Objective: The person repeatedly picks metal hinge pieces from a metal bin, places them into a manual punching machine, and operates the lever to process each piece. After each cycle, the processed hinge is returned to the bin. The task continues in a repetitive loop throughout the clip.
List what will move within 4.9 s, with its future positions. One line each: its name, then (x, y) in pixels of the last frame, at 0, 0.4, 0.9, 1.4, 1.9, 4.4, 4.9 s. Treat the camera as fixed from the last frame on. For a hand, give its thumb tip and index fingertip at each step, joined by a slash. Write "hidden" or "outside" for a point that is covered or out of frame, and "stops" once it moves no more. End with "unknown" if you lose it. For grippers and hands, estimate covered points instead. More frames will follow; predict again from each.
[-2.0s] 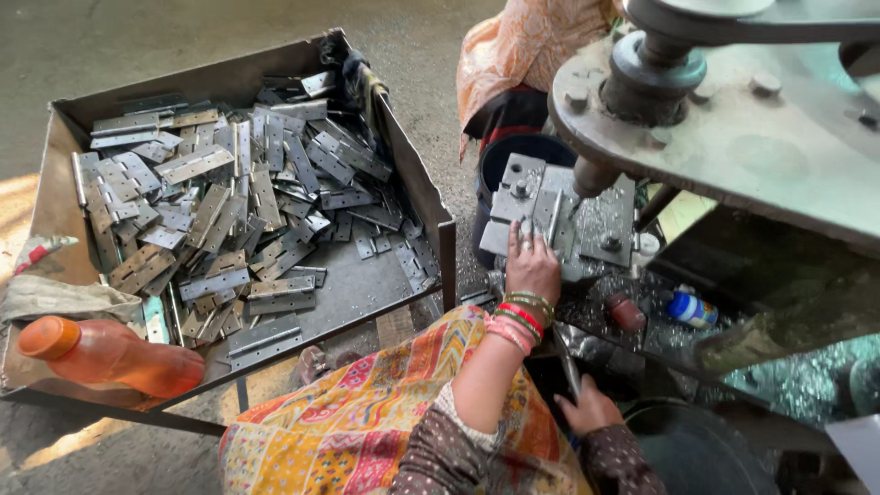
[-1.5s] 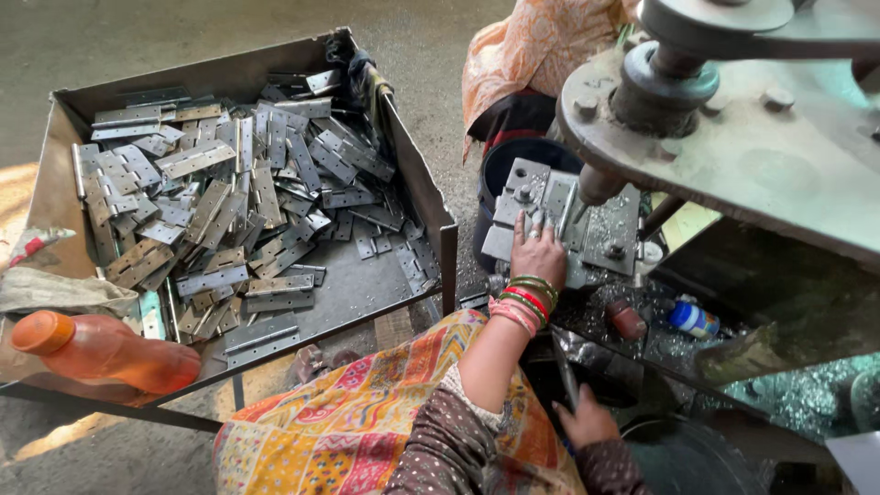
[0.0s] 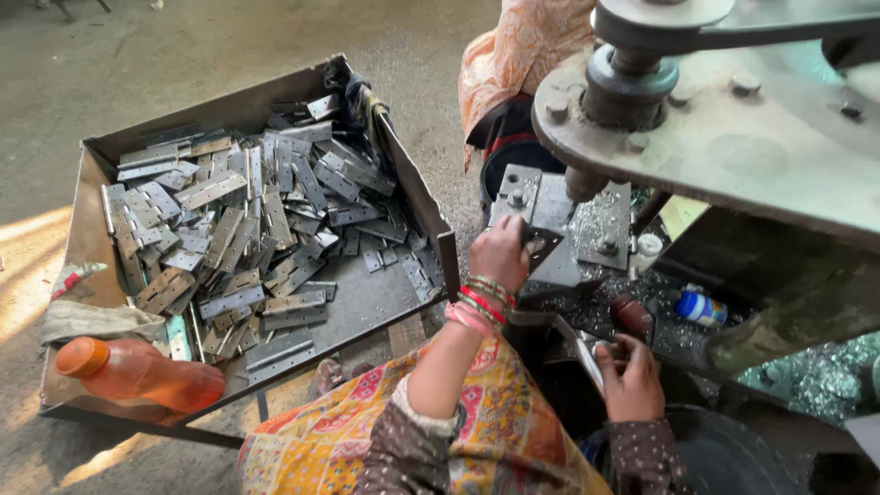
steel butt hinge: (538, 245) (527, 238) (558, 247) (554, 234) (552, 219) (557, 186) (557, 186)
steel butt hinge: (294, 309) (294, 309) (294, 309) (294, 309) (294, 309) (300, 291) (451, 219)
left hand: (537, 243)/(525, 228) (551, 251)/(542, 240) (557, 275)/(548, 257) (549, 259)/(542, 249) (549, 243)/(544, 230) (313, 310)/(320, 288) (493, 255)/(460, 198)
right hand: (601, 349)/(622, 340) (599, 346)/(618, 338) (595, 349)/(615, 341) (562, 396)/(591, 379) (571, 393)/(595, 378) (575, 355)/(596, 356) (574, 380)/(600, 380)

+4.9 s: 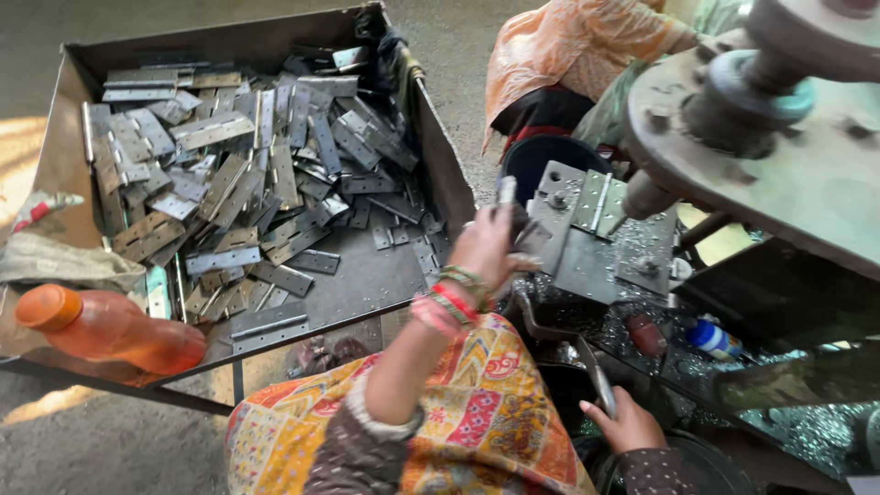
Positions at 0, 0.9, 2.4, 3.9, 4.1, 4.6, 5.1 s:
steel butt hinge: (520, 230) (605, 258) (602, 241) (607, 295) (629, 317) (618, 215) (588, 274)
left hand: (529, 266)/(502, 198) (600, 280)/(583, 253) (592, 271)/(580, 258) (593, 320)/(592, 301) (607, 324)/(602, 311) (627, 242)/(615, 229) (595, 304)/(575, 276)
right hand: (585, 404)/(610, 405) (582, 413)/(608, 410) (578, 416)/(606, 404) (615, 381)/(646, 368) (622, 381)/(652, 366) (621, 381)/(647, 369) (621, 380)/(643, 371)

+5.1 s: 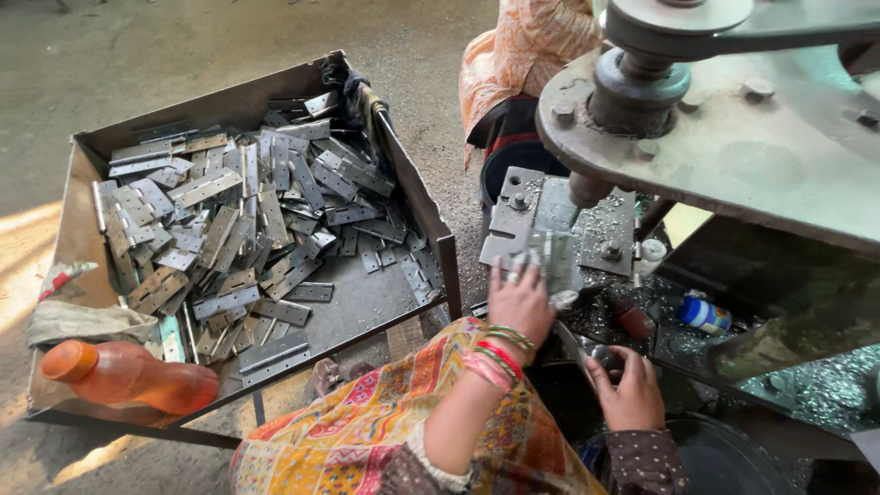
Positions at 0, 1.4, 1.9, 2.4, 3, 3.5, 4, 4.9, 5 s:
steel butt hinge: (547, 261) (554, 230) (559, 211) (566, 194) (558, 183) stops
metal machine lever: (580, 357) (584, 370) (581, 374) (578, 378) (615, 345) hidden hidden (625, 329) (626, 334)
left hand: (553, 288)/(534, 265) (550, 257)/(545, 246) (549, 244)/(547, 237) (556, 231)/(554, 224) (382, 313)/(369, 289) (354, 310)/(313, 293) (362, 303)/(332, 281) (345, 286)/(305, 268) (354, 284)/(322, 257)
right hand: (590, 358)/(613, 348) (572, 390)/(602, 382) (567, 398)/(597, 389) (567, 402)/(590, 402) (600, 324)/(625, 334) (598, 304)/(623, 311) (598, 302)/(623, 306) (617, 318)/(639, 317) (620, 320)/(641, 318)

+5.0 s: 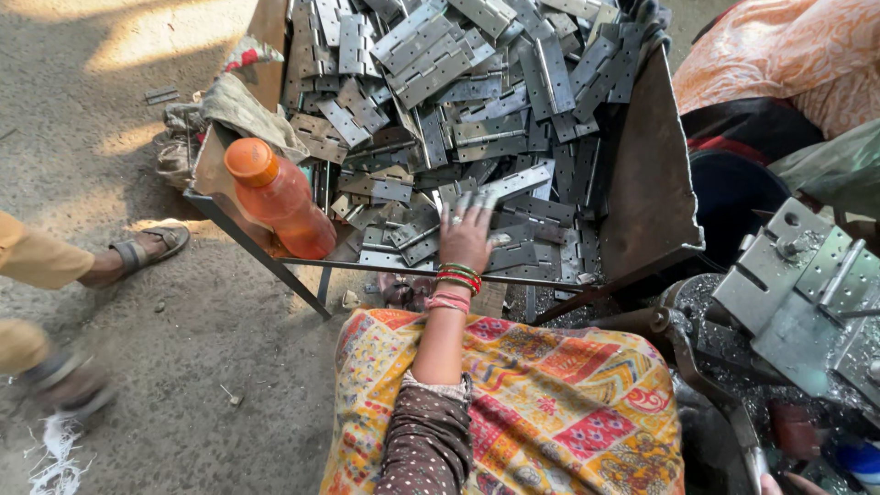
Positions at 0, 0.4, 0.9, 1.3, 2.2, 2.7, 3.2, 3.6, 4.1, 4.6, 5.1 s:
steel butt hinge: (512, 249) (514, 259) (743, 280) (794, 362) (800, 348) (794, 342) (817, 322) (817, 320) (825, 314) (827, 308) (823, 306)
metal machine lever: (752, 461) (740, 460) (720, 465) (712, 463) (683, 452) (667, 452) (684, 455) (680, 453) (694, 448) (699, 450) (679, 469)
left hand: (501, 241)/(489, 196) (496, 258)/(500, 246) (686, 296)/(707, 277) (746, 406)/(751, 354) (759, 374)/(756, 350) (749, 365)/(743, 346) (777, 349)/(762, 325) (771, 350)/(761, 327) (769, 345)/(762, 333) (771, 331)/(760, 328) (774, 322)/(768, 316)
right hand: (757, 444)/(781, 457) (754, 473)/(783, 478) (724, 484)/(749, 482) (691, 476)/(724, 478) (662, 471)/(698, 474) (645, 474)/(680, 471) (654, 476)/(688, 478) (658, 470)/(689, 474) (662, 470)/(696, 478) (668, 468)/(704, 479) (665, 478)/(695, 481)

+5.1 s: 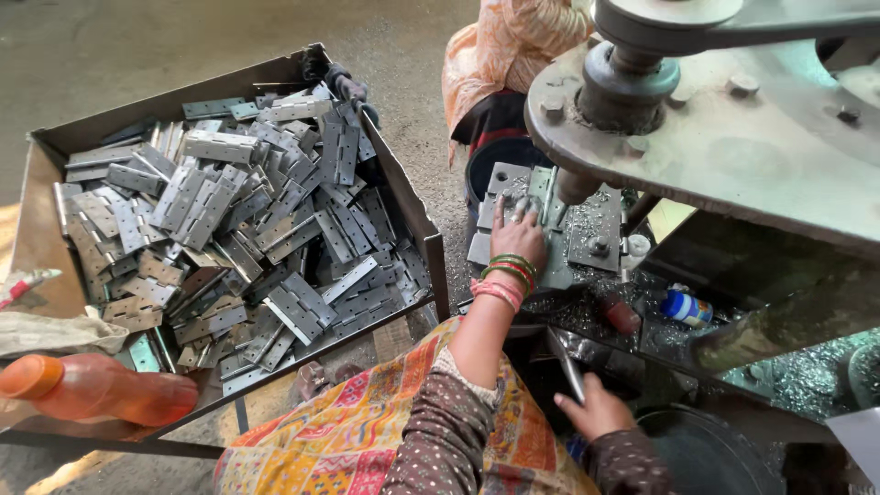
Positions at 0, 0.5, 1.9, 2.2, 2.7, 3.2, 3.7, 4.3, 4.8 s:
steel butt hinge: (547, 201) (549, 286) (546, 241) (537, 237) (544, 224) (552, 211) (550, 208) (544, 185) (550, 184)
steel butt hinge: (349, 279) (349, 279) (349, 279) (349, 279) (349, 279) (349, 279) (349, 279) (349, 279) (330, 272)
metal machine lever: (571, 374) (575, 359) (566, 349) (558, 376) (570, 366) (578, 351) (577, 355) (573, 366) (605, 333)
left hand: (535, 229)/(536, 225) (542, 310)/(544, 299) (541, 269)/(533, 253) (534, 263)/(526, 250) (538, 252)/(530, 236) (545, 247)/(541, 243) (541, 241)/(551, 222) (535, 242)/(538, 240) (358, 291)/(340, 270)
right hand: (561, 389)/(587, 375) (584, 355)/(607, 339) (578, 363)/(601, 346) (547, 400)/(574, 375) (559, 390)/(586, 375) (564, 385)/(594, 374) (561, 386)/(594, 374) (564, 389)/(586, 382) (602, 349)/(625, 336)

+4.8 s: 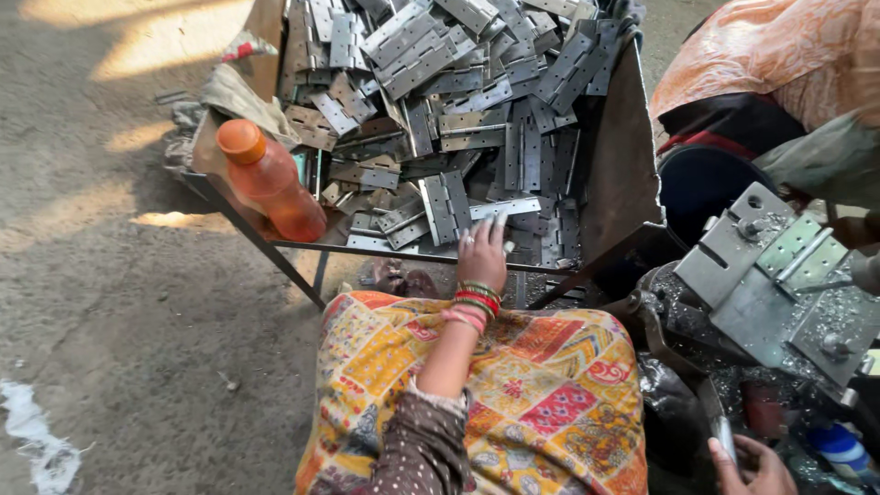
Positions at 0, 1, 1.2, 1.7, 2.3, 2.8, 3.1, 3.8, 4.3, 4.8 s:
steel butt hinge: (505, 210) (652, 191) (762, 239) (755, 294) (790, 317) (789, 314) (772, 326) (786, 297) (784, 305) (805, 284)
metal machine lever: (719, 426) (684, 411) (691, 432) (694, 436) (691, 433) (649, 432) (663, 434) (678, 417) (658, 435) (652, 431)
left hand: (504, 240)/(501, 211) (590, 215)/(611, 195) (679, 254)/(714, 244) (689, 326)/(687, 289) (722, 331)/(719, 316) (726, 330)/(720, 315) (717, 338)/(711, 322) (741, 317)/(724, 298) (730, 319)/(725, 304) (740, 311)/(736, 297)
right hand: (709, 440)/(737, 443) (674, 426)/(703, 423) (676, 437)/(706, 438) (683, 443)/(708, 440) (671, 440)/(707, 436) (632, 445)/(666, 445) (636, 451)/(672, 457) (651, 435)/(684, 448) (635, 447)/(668, 452) (627, 443)/(666, 444)

